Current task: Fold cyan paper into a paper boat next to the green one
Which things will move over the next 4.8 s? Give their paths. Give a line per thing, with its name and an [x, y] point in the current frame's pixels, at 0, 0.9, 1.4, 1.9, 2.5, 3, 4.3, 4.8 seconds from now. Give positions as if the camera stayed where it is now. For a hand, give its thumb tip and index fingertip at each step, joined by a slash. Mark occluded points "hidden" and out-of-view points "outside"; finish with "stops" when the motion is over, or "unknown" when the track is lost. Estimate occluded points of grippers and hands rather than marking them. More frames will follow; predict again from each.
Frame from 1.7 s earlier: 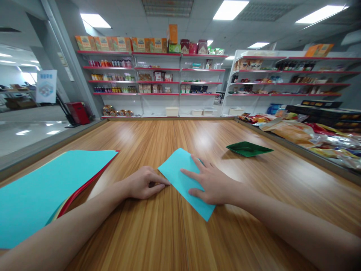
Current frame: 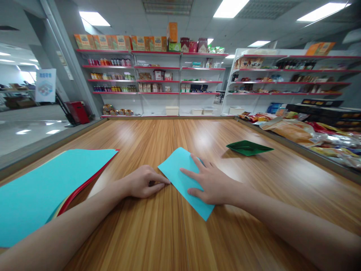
folded cyan paper sheet: [190, 179] [189, 190] [188, 191] stops
left hand: [163, 186]/[172, 185] [170, 186]/[165, 181] [164, 182]/[165, 180] [163, 180]/[172, 166] [166, 183]/[173, 164] [163, 181]/[173, 167] [163, 178]/[162, 159] [164, 178]/[161, 159]
right hand: [189, 193]/[182, 170] [195, 210]/[181, 191] [196, 205]/[180, 195] [194, 207]/[177, 197] [194, 204]/[178, 194] [188, 186]/[183, 168] [188, 188]/[181, 173] [186, 188]/[180, 177]

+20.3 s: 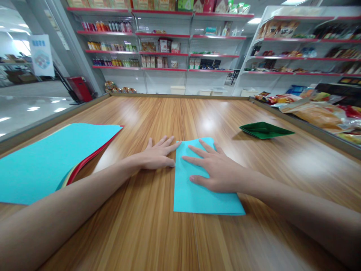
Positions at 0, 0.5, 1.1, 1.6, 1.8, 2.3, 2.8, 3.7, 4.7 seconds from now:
folded cyan paper sheet: [203, 175] [203, 175] [202, 175] [202, 175] [202, 176] [203, 176] [204, 176] [206, 174] [210, 177]
left hand: [178, 165]/[181, 142] [176, 165]/[183, 144] [178, 165]/[183, 145] [180, 170]/[186, 145] [180, 180]/[186, 144] unknown

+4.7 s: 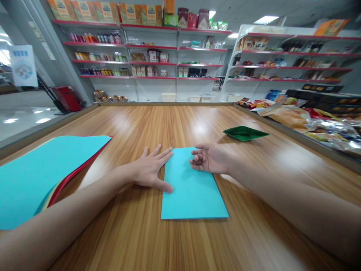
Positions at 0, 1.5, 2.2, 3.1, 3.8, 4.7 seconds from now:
folded cyan paper sheet: [191, 181] [192, 181] [191, 179] [184, 166] [181, 161] [177, 133]
right hand: [195, 150]/[194, 154] [189, 146]/[189, 148] [190, 142]/[193, 144] [182, 163]/[180, 167] [196, 154]/[204, 155] [185, 152]/[186, 166]

